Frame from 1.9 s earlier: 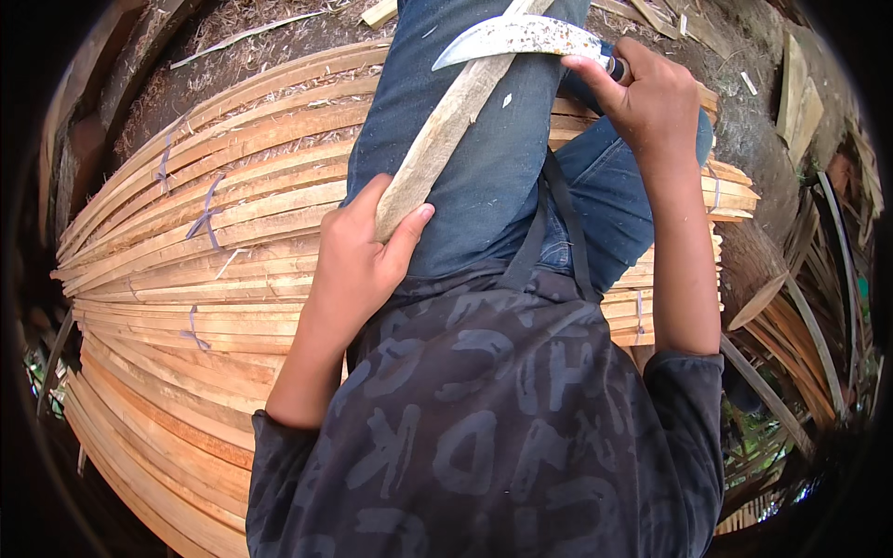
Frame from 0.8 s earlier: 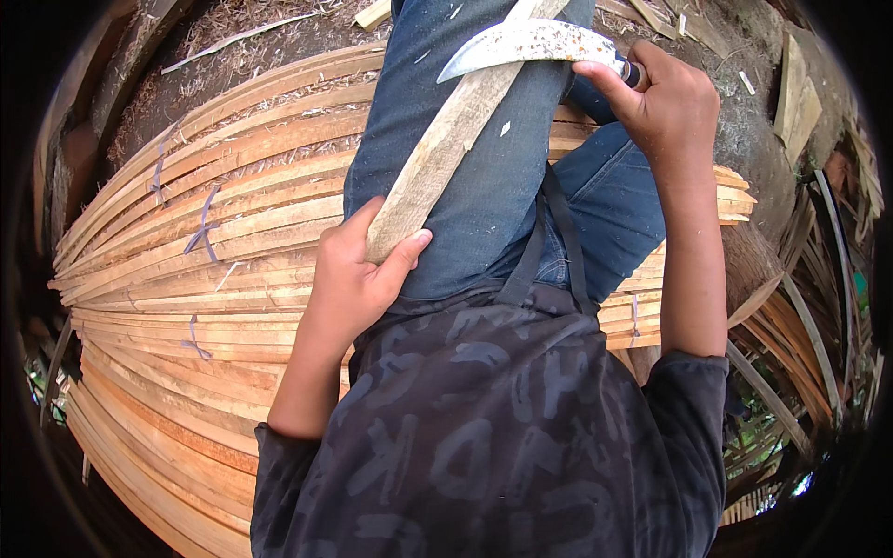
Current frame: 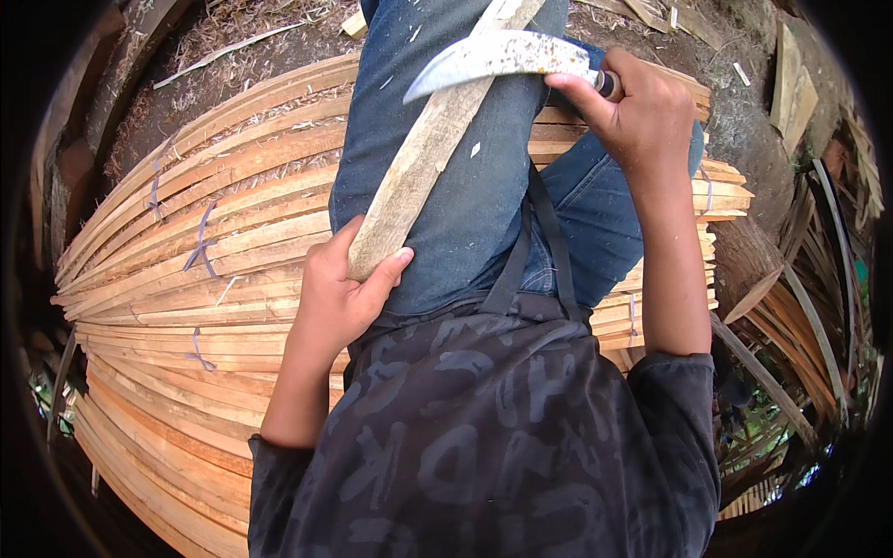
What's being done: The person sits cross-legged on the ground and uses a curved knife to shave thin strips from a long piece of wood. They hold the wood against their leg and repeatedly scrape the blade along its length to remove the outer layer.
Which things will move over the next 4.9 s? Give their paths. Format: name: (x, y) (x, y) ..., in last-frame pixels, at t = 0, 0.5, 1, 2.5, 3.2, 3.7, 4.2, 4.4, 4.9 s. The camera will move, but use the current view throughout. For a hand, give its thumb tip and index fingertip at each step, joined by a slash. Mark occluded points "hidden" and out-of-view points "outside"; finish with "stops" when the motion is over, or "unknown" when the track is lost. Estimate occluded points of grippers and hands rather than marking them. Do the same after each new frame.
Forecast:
long pale wood strip: (446, 119) (454, 124) (462, 111) (488, 13) outside (496, 0) (278, 40) (231, 71) (241, 89)
curved knife: (527, 53) (502, 67) (580, 10) (465, 93) (460, 80) (563, 55) (615, 49) (584, 23) (407, 102)
left hand: (405, 253)/(393, 241) (411, 246)/(401, 233) (422, 242)/(411, 227) (415, 223)/(403, 221) (413, 214)/(402, 206) (416, 220)/(403, 221) (339, 311)/(331, 317) (348, 315)/(317, 318) (316, 265)/(286, 270)
right hand: (547, 70)/(619, 86) (527, 95)/(603, 107) (563, 51)/(614, 88) (494, 116)/(556, 103) (556, 22)/(594, 44) (715, 31)/(672, 52) (595, 43)/(605, 64) (576, 42)/(596, 65) (432, 112)/(463, 115)

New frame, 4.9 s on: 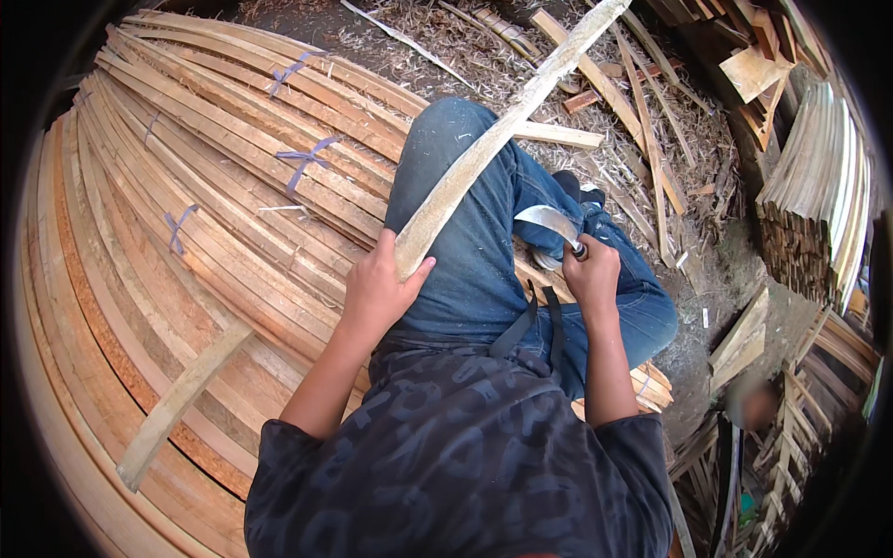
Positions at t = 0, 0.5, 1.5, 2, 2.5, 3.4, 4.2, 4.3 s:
long pale wood strip: (509, 123) (483, 158) (490, 177) (480, 185) (471, 189) (477, 164) (477, 181) (470, 200)
curved knife: (557, 220) (488, 229) (548, 192) (624, 140) (522, 153) (494, 186) (551, 168) (527, 185)
left hand: (432, 262)/(394, 244) (461, 283)/(413, 254) (463, 288)/(443, 270) (459, 283)/(441, 269) (458, 282)/(441, 266) (434, 281)/(435, 271) (446, 283)/(441, 273) (447, 283)/(442, 272)
right hand: (568, 237)/(576, 250) (530, 241)/(536, 231) (569, 211)/(585, 218) (643, 145)/(645, 152) (559, 169)/(567, 161) (529, 201)/(532, 189) (576, 192)/(586, 191) (562, 202)/(571, 198)

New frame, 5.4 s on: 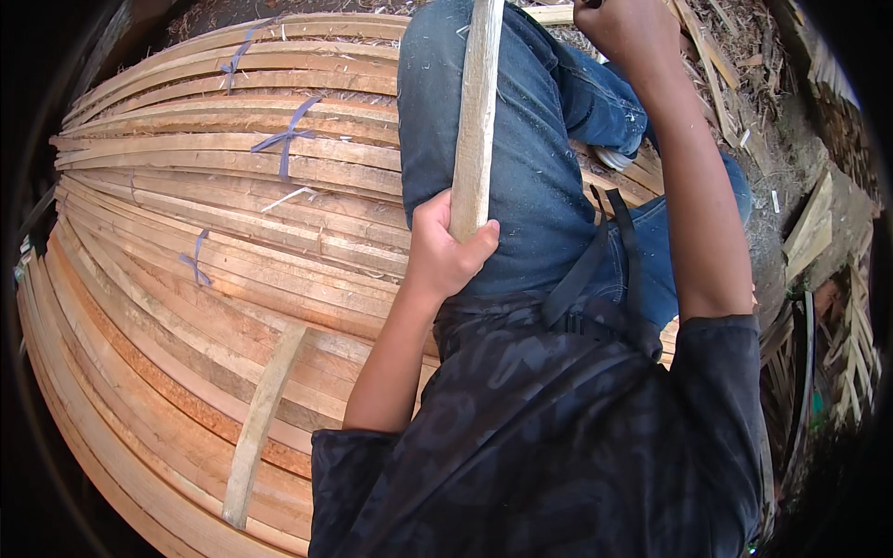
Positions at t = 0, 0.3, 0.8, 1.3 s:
long pale wood strip: (480, 84) (490, 88) (488, 76) (498, 72)
curved knife: (592, 3) (615, 6) outside (553, 27)
right hand: (596, 7)/(603, 2) (606, 25)/(617, 18) (584, 19)/(594, 12) (598, 55)/(605, 56)

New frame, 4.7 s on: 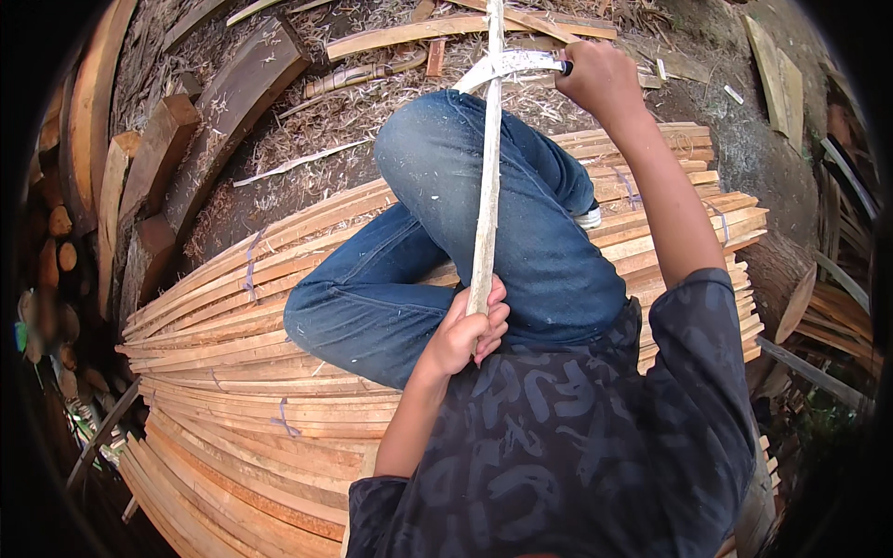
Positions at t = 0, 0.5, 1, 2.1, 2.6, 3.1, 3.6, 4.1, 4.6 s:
long pale wood strip: (493, 133) (485, 125) (490, 135) (482, 132) (485, 121) (515, 118) (512, 116) (541, 107) (528, 116)
curved knife: (522, 61) (550, 20) (553, 118) (521, 156) (540, 12) (539, 145) (567, 42) (548, 130) (581, 49)
left hand: (486, 328)/(489, 301) (489, 327)/(489, 303) (478, 331)/(482, 306) (490, 311)/(484, 303) (493, 306)/(487, 299) (494, 305)/(479, 294) (494, 293)/(475, 284) (509, 284)/(471, 285) (510, 283)/(477, 287)
right hand: (552, 85)/(560, 81) (576, 51)/(590, 54) (544, 144)/(558, 155) (558, 162)/(568, 157) (561, 49)/(576, 50) (560, 152)/(572, 150) (598, 63)/(605, 57) (585, 146)/(592, 139) (617, 70)/(631, 69)

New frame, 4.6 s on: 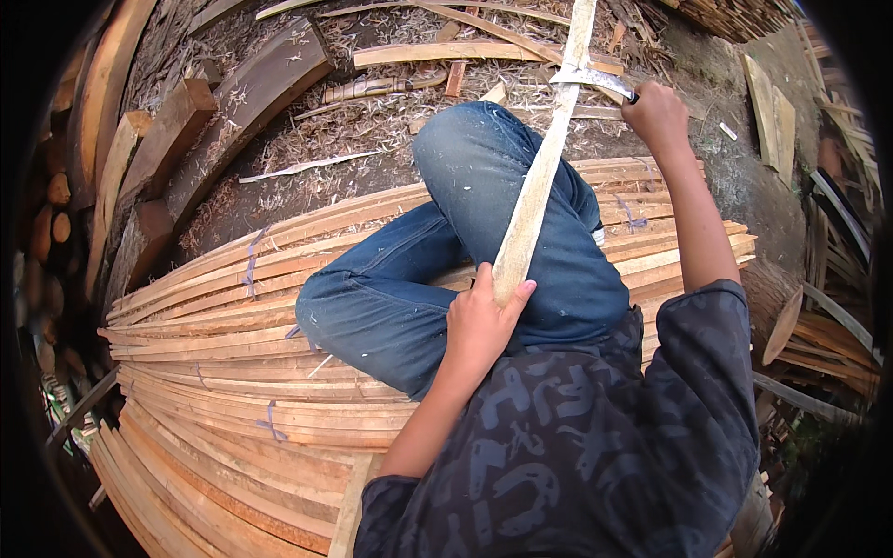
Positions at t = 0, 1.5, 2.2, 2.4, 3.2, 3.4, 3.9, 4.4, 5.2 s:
long pale wood strip: (555, 133) (527, 135) (523, 152) (521, 148) (530, 144) (528, 154) (516, 151) (526, 144) (524, 162)
curved knife: (600, 80) (555, 146) (556, 195) (543, 194) (614, 111) (548, 198) (549, 117) (597, 131) (576, 165)
left hand: (531, 283)/(496, 289) (539, 281)/(517, 284) (515, 288)/(507, 285) (499, 281)/(495, 296) (517, 283)/(511, 281) (524, 283)/(512, 286) (525, 278)/(514, 279) (517, 283)/(514, 280) (501, 281)/(504, 298)
right hand: (630, 100)/(642, 100) (591, 159)/(596, 153) (573, 189)/(580, 195) (570, 190)/(573, 192) (620, 144)/(626, 145) (577, 198)/(579, 193) (579, 130)/(585, 125) (600, 143)/(607, 149) (575, 173)/(580, 177)

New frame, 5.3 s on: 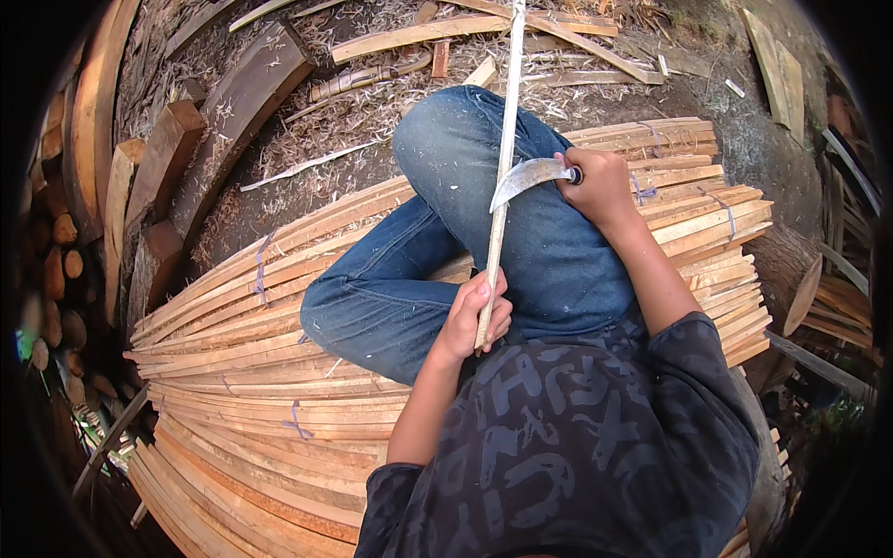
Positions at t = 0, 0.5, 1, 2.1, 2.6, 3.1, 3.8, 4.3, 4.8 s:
long pale wood strip: (508, 142) (518, 137) (502, 141) (516, 112) (494, 103) outside (253, 40) (260, 15) outside
curved knife: (539, 170) (599, 32) (535, 86) (527, 78) (571, 46) (504, 59) (442, 77) (352, 49) outside
left hand: (485, 278)/(494, 299) (482, 280)/(495, 301) (476, 272)/(500, 302) (478, 259)/(502, 293) (464, 274)/(492, 301) (443, 306)/(466, 294) (437, 308)/(435, 276) (446, 313)/(438, 282) (454, 301)/(454, 265)
right hand: (560, 160)/(567, 161) (593, 72)/(600, 75) (561, 103)/(571, 98) (556, 106)/(567, 97) (596, 96)/(603, 91) (495, 115)/(506, 138) (503, 162)/(502, 113) (461, 102)/(431, 37) (587, 124)/(614, 65)

